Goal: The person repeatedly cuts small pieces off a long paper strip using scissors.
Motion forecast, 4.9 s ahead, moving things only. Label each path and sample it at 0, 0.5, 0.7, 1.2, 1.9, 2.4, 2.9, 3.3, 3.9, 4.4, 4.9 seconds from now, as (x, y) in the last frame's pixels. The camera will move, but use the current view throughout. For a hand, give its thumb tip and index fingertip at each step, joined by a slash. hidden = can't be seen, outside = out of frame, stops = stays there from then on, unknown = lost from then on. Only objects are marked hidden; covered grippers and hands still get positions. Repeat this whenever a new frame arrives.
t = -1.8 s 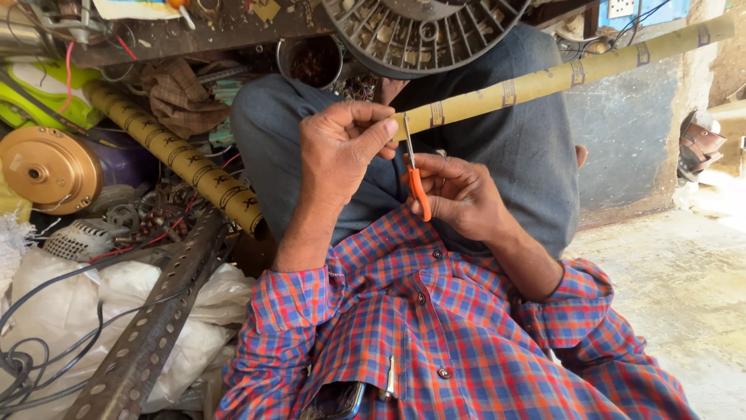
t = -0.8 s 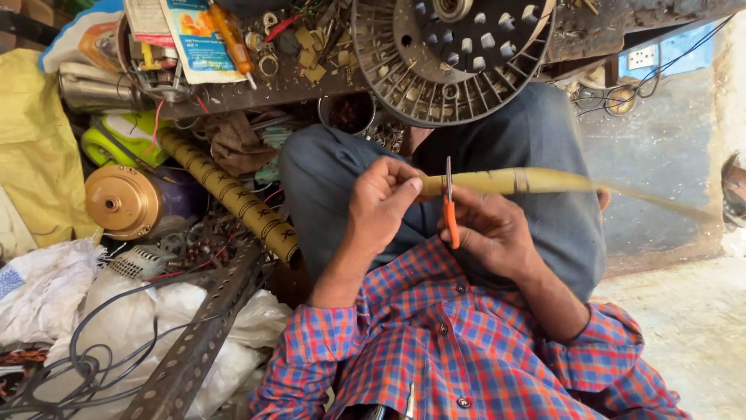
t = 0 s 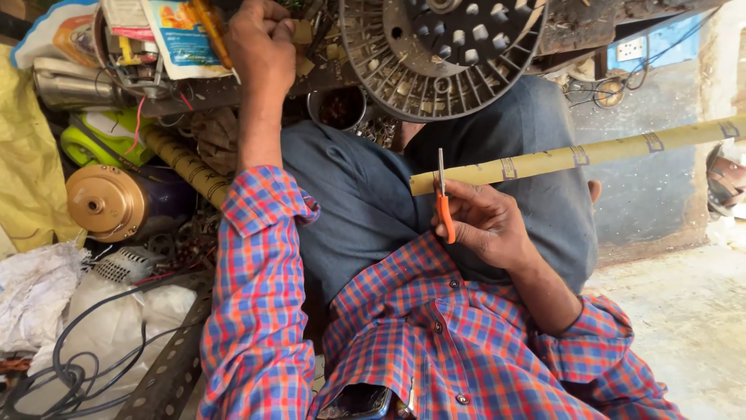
orange-handled scissors: (443, 203) (446, 192) (443, 198) (446, 230) (434, 228) (430, 227) (435, 224) (456, 235) (451, 205) stops
long yellow paper strip: (577, 155) (570, 147) (568, 152) (543, 129) (551, 147) (554, 140) (576, 149) (559, 186) (568, 171) (558, 167) (554, 163)
small yellow paper piece: (301, 31) (402, 185) (417, 179) (409, 172) (416, 182) (415, 184) (424, 187) (420, 183) hidden hidden hidden
left hand: (286, 19)/(281, 15) (394, 177)/(394, 160) (411, 177)/(410, 162) (398, 169)/(398, 162) (407, 177)/(406, 168) (408, 181)/(408, 175) (416, 186)/(413, 179) (411, 178)/(408, 172) (285, 19)/(279, 18) (398, 183)/(397, 162) (406, 179)/(406, 171)
right hand: (448, 229)/(441, 182) (451, 221)/(446, 171) (446, 225)/(439, 176) (448, 256)/(443, 206) (439, 256)/(425, 209) (436, 253)/(425, 209) (439, 246)/(432, 204) (457, 254)/(459, 205) (453, 230)/(453, 184) (451, 228)/(452, 180) (449, 227)/(450, 177)

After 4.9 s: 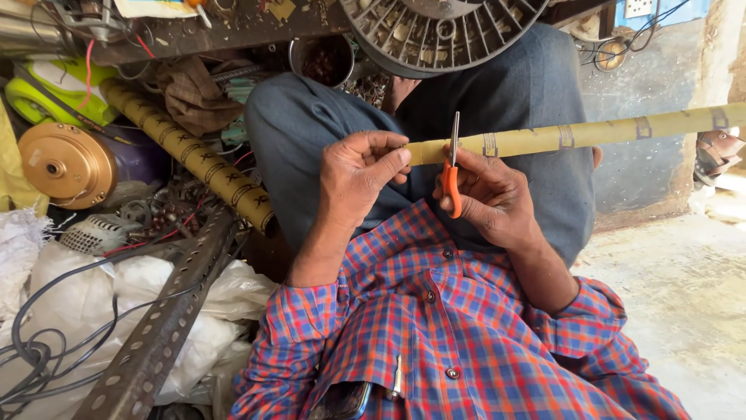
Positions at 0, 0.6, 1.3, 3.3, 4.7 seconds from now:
orange-handled scissors: (451, 174) (440, 219) (433, 210) (451, 184) (452, 174)
long yellow paper strip: (571, 135) (559, 113) (565, 124) (588, 140) (573, 132)
left hand: (406, 151)/(405, 141) (404, 152)/(402, 143) (409, 158)/(407, 151) outside (413, 150)/(413, 147)
right hand: (452, 204)/(454, 149) (444, 250)/(434, 198) (438, 240)/(427, 189) (449, 211)/(451, 159) (454, 205)/(453, 150)

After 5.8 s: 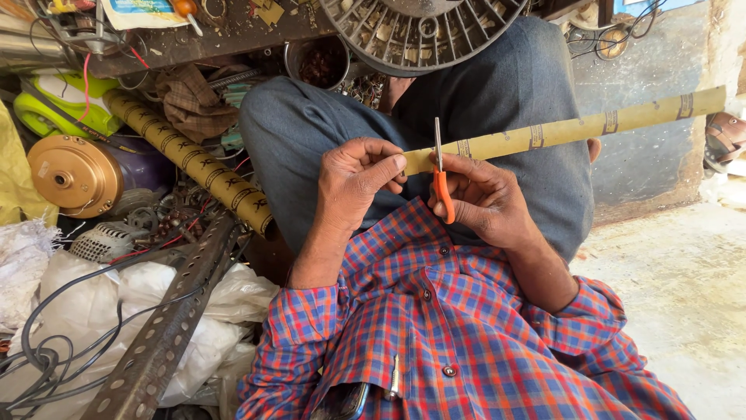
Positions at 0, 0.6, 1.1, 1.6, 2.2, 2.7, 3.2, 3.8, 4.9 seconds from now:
orange-handled scissors: (442, 178) (432, 208) (428, 208) (426, 205) (427, 215) (443, 231) (533, 139) (530, 140) (446, 220)
long yellow paper strip: (564, 131) (553, 118) (550, 120) (563, 114) (555, 159) (544, 151) (535, 137) (556, 138) (556, 130)
small yellow paper piece: hidden hidden hidden hidden (408, 160) (383, 146) (398, 132) (419, 114) (429, 148)
left hand: (401, 157)/(401, 152) (404, 154)/(404, 149) (403, 157)/(403, 152) (405, 160)/(402, 153) (401, 153)/(398, 148) (375, 142)/(373, 135) outside (412, 110)/(415, 93) (421, 143)/(420, 132)
right hand: (443, 207)/(435, 156) (439, 237)/(425, 189) (434, 237)/(424, 188) (432, 233)/(423, 185) (433, 239)/(422, 195) (447, 261)/(436, 211) (511, 165)/(537, 117) (512, 168)/(536, 118) (448, 251)/(436, 205)

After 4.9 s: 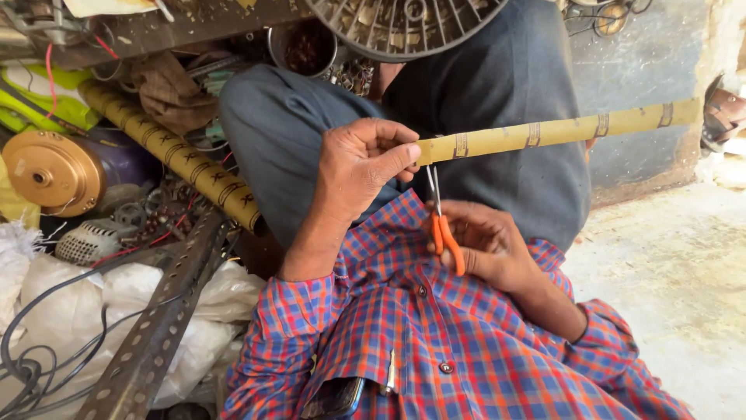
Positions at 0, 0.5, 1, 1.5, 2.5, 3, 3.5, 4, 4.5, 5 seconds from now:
orange-handled scissors: (441, 224) (440, 206) (431, 211) (429, 212) (434, 188) (439, 177) (435, 181) (434, 177) (438, 213) (424, 216)
long yellow paper strip: (552, 132) (553, 133) (552, 129) (552, 134) (572, 140) (563, 125) (546, 130) (544, 124) (534, 114) (526, 109)
small yellow paper piece: (422, 152) (421, 159) (415, 162) (414, 169) (362, 129) (332, 105) (404, 160) (403, 159) (399, 156) (395, 156)
left hand: (414, 147)/(412, 135) (407, 154)/(407, 145) (409, 157)/(408, 147) (407, 164)/(408, 158) outside (318, 109)/(313, 95) (395, 160)/(394, 149) (393, 157)/(392, 146) (388, 153)/(388, 144) (385, 154)/(384, 143)
right hand: (443, 257)/(431, 208) (441, 238)/(430, 190) (438, 240)/(424, 194) (433, 239)/(423, 193) (431, 215)/(435, 164) (438, 210)/(444, 153) (437, 211)/(437, 156) (433, 208)/(436, 151) (442, 243)/(435, 190) (434, 250)/(417, 197)

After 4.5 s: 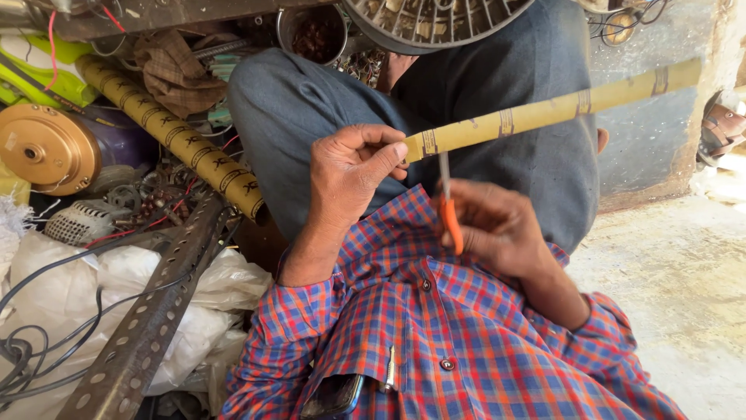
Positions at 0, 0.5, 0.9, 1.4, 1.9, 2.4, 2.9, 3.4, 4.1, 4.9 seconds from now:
orange-handled scissors: (449, 208) (434, 210) (433, 207) (431, 200) (422, 200) (434, 194) (437, 175) (451, 165) (466, 176) (449, 213)
long yellow paper strip: (552, 111) (545, 105) (550, 120) (556, 122) (549, 141) (584, 171) (584, 151) (553, 137) (555, 123) (568, 126)
small yellow paper piece: (413, 147) (409, 147) (415, 155) (415, 160) (412, 161) (338, 66) outside (421, 155) (422, 157) (429, 162)
left hand: (402, 144)/(402, 135) (399, 144)/(398, 133) (404, 150)/(404, 141) (408, 154)/(408, 145) (401, 156)/(396, 148) (388, 151)/(388, 144) outside (412, 154)/(411, 137) (411, 153)/(412, 143) (417, 156)/(419, 146)
right hand: (451, 238)/(446, 184) (442, 245)/(428, 191) (443, 238)/(428, 187) (440, 230)/(429, 181) (427, 220)/(417, 181) (442, 212)/(435, 168) (439, 203)/(437, 153) (449, 197)/(451, 138) (460, 207)/(464, 152) (457, 245)/(442, 193)

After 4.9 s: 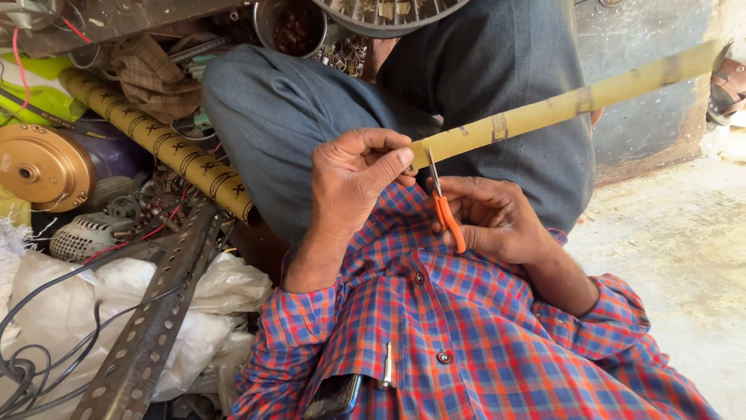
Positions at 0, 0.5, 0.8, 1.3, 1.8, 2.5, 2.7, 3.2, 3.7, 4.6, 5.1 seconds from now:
orange-handled scissors: (443, 205) (436, 207) (435, 207) (431, 214) (436, 180) (443, 163) (444, 160) (444, 171) (441, 210) (429, 203) (421, 201)
long yellow paper strip: (562, 107) (546, 103) (539, 124) (594, 257) (592, 125) (562, 102) (550, 110) (536, 92) (536, 95) (522, 131) (528, 167)
small yellow paper piece: (418, 154) (415, 158) (418, 167) hidden hidden (363, 123) (410, 144) (406, 139) (410, 140) hidden hidden
left hand: (405, 150)/(407, 139) (403, 153)/(405, 143) (406, 165)/(409, 154) (403, 157)/(400, 151) (348, 121)/(347, 116) (345, 113)/(339, 91) (401, 145)/(398, 120) (392, 136)/(394, 125) (396, 137)/(397, 124) (401, 156)/(404, 148) (401, 154)/(397, 145)
right hand: (453, 237)/(435, 184) (444, 237)/(431, 185) (441, 236)/(428, 186) (435, 232)/(425, 188) (437, 209)/(434, 149) (441, 198)/(438, 126) (437, 199)/(437, 127) (439, 209)/(438, 140) (447, 244)/(435, 185) (434, 232)/(425, 176) (423, 226)/(419, 175)

